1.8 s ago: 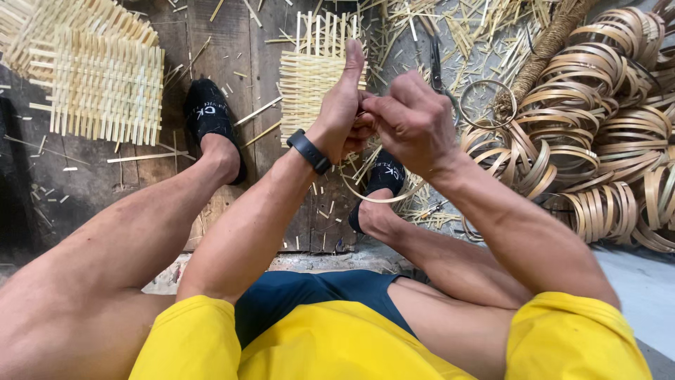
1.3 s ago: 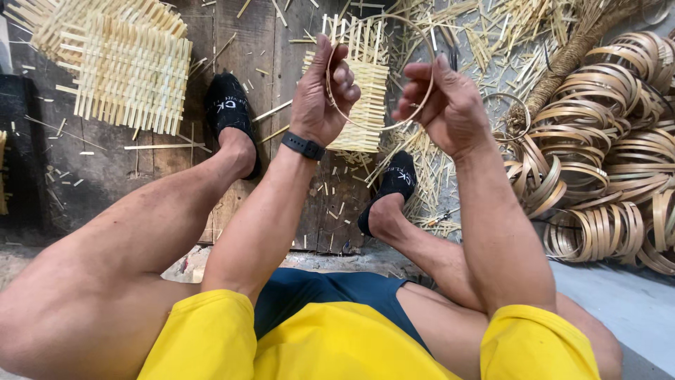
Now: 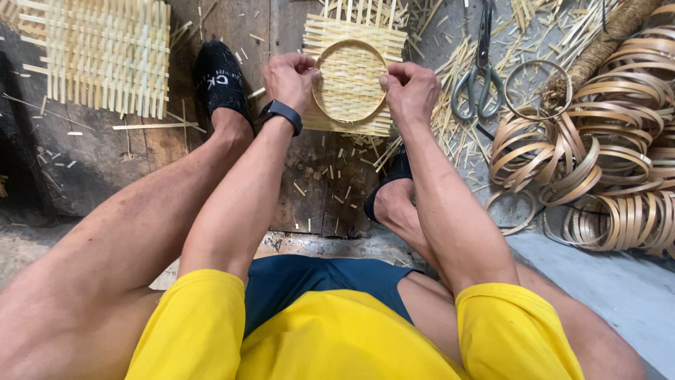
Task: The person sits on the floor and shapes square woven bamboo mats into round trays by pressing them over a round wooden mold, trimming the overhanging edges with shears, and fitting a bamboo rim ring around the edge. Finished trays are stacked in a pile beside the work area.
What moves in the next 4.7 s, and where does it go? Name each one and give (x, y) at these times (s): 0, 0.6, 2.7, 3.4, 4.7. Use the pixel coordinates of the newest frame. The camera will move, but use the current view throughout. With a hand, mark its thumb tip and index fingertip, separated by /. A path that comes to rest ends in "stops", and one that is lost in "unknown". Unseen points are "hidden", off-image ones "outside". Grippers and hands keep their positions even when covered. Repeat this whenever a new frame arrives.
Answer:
woven bamboo mat: (352, 74) (352, 74) (367, 51) (355, 63) (376, 94)
right hand: (385, 77)/(390, 68) (385, 82)/(389, 81) (349, 118)/(351, 46) (362, 52)/(362, 52) (470, 105)/(476, 99)

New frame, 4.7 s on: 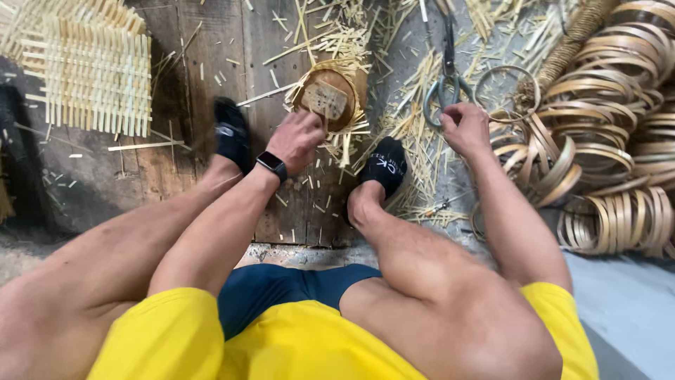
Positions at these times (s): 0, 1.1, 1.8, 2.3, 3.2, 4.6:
large metal shears: (448, 74) (383, 112) (389, 118) (394, 113) (392, 111) (391, 104)
left hand: (316, 140)/(322, 130) (344, 132)/(331, 96) (348, 125)/(331, 88) (343, 130)/(336, 92) (338, 133)/(342, 96) (340, 134)/(329, 84)
right hand: (444, 114)/(450, 108) (365, 136)/(371, 148) (401, 143)/(423, 133) (417, 126)/(424, 126) (395, 133)/(418, 115) (407, 111)/(420, 112)

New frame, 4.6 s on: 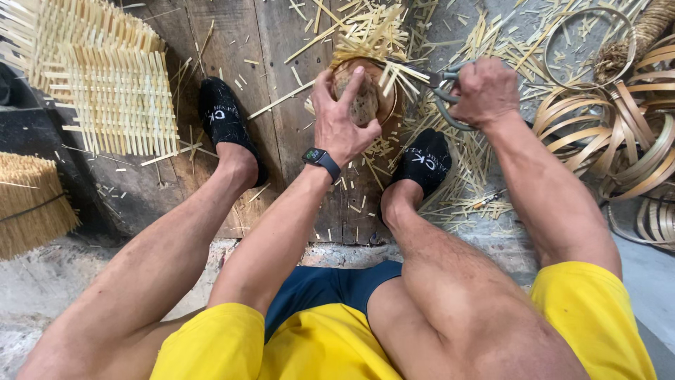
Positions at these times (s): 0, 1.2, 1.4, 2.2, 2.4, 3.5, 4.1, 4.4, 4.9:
thin bamboo rim ring: (362, 93) (357, 100) (358, 95) (351, 93) (355, 93) (369, 105) (373, 113) (374, 111) (375, 90)
woven bamboo mat: (364, 82) (363, 94) (366, 92) (358, 89) (362, 91) (369, 105) (373, 113) (374, 111) (375, 90)
round wooden mold with block handle: (363, 95) (359, 99) (360, 97) (352, 94) (356, 95) (369, 106) (374, 115) (374, 113) (373, 90)
large metal shears: (435, 81) (419, 81) (429, 80) (417, 79) (419, 74) (507, 42) stops
left hand: (374, 123)/(359, 68) (358, 119)/(387, 103) (376, 121)/(355, 73) (365, 124)/(373, 81) (358, 128)/(379, 91) (356, 82)/(345, 60) (366, 90)/(358, 77) (367, 86)/(360, 72) (356, 115)/(357, 112)
right hand: (454, 83)/(471, 84) (441, 85)/(457, 82) (452, 84)/(471, 83) (440, 84)/(461, 86) (435, 90)/(463, 78) (403, 82)/(412, 68) (400, 93)/(404, 93) (400, 91)/(405, 91) (398, 114)/(398, 115)

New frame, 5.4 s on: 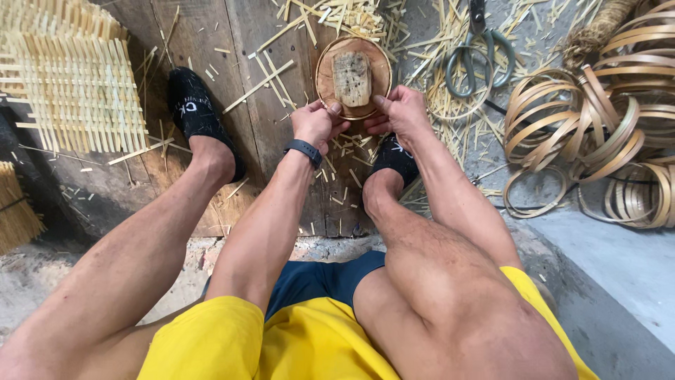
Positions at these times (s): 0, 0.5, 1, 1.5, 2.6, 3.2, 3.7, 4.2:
thin bamboo rim ring: (353, 78) (353, 72) (326, 74) hidden hidden hidden hidden hidden
woven bamboo mat: (353, 78) (352, 71) (326, 74) hidden hidden hidden hidden hidden
round wooden mold with block handle: (352, 79) (370, 87) (381, 80) (387, 77) (330, 65) hidden hidden hidden
woven bamboo mat: (84, 95) (84, 95) (84, 95) (84, 95) (112, 29) (329, 68) (321, 81) (331, 70)
left hand: (336, 101)/(339, 96) (349, 69)/(346, 63) (305, 24)/(307, 70) outside (176, 76)/(145, 28) (298, 79)/(282, 64) (289, 92)/(277, 79) (331, 77)/(326, 42)
right hand: (375, 94)/(381, 101) (365, 84)/(373, 80) (403, 75)/(385, 72) (411, 75)/(390, 69) (388, 56)/(380, 54) (363, 73)/(371, 62) (381, 76)/(394, 66) (440, 77)/(439, 70)

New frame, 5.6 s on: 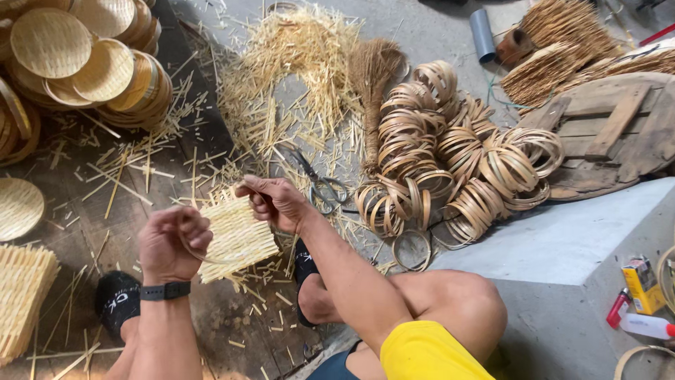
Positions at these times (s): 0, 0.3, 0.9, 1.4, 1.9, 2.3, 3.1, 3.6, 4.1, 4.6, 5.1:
woven bamboo mat: (234, 234) (234, 234) (234, 234) (234, 234) (234, 234) (234, 234) (236, 220) (243, 233) (238, 228) (229, 217) (224, 234)
thin bamboo rim ring: (219, 227) (227, 228) (237, 228) (234, 232) (233, 230) (237, 229) (239, 231) (248, 236) (242, 233) (230, 217) (226, 235)
left hand: (174, 204)/(179, 214) (189, 203)/(182, 228) (201, 232)/(199, 230) (200, 239)/(197, 236) (202, 236)/(198, 234) (204, 235)/(201, 234) (231, 202)/(227, 198) (231, 203)/(231, 208) (226, 196)/(228, 202) (234, 209)/(226, 195) (238, 251)/(218, 234)
right hand: (248, 180)/(241, 197) (240, 193)/(252, 213) (258, 213)/(261, 209) (257, 216)/(256, 212) (256, 214)/(257, 211) (258, 214)/(259, 210) (253, 226)/(257, 229) (250, 212)/(259, 216) (251, 214)/(256, 214) (351, 147)/(359, 142) (320, 202)/(328, 188)

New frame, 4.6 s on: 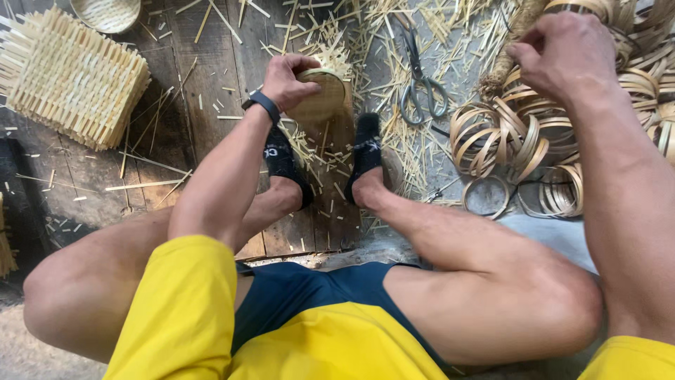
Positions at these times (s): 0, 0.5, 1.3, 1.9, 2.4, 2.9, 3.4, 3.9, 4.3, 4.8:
round wooden mold with block handle: hidden (307, 112) (321, 109) (333, 110) (331, 110) (330, 110) (328, 112) (321, 109) stops
large metal shears: (418, 76) (413, 73) (375, 124) (379, 117) (381, 114) (381, 112) (380, 108) (377, 105) (373, 105) (367, 107)
woven bamboo mat: (316, 95) (306, 111) (321, 105) (332, 104) (331, 104) (329, 107) (328, 109) (321, 105) stops
thin bamboo rim ring: (316, 95) (306, 113) (321, 109) (332, 109) (330, 109) (328, 109) (328, 111) (321, 108) stops
left hand: (325, 87)/(322, 67) (313, 135)/(299, 109) (338, 129)/(312, 95) (341, 131)/(328, 90) (327, 132)/(339, 95) (336, 136)/(332, 100) (331, 135)/(326, 102) (331, 130)/(320, 93) (319, 130)/(318, 95) (338, 130)/(332, 97)
right hand: (500, 55)/(514, 52) (413, 114)/(428, 101) (359, 135)/(366, 143) (385, 135)/(405, 125) (397, 123)/(405, 118) (397, 119)/(405, 115) (396, 114)/(404, 107) (393, 116)/(404, 108) (389, 117)/(400, 110) (384, 116)/(396, 108)

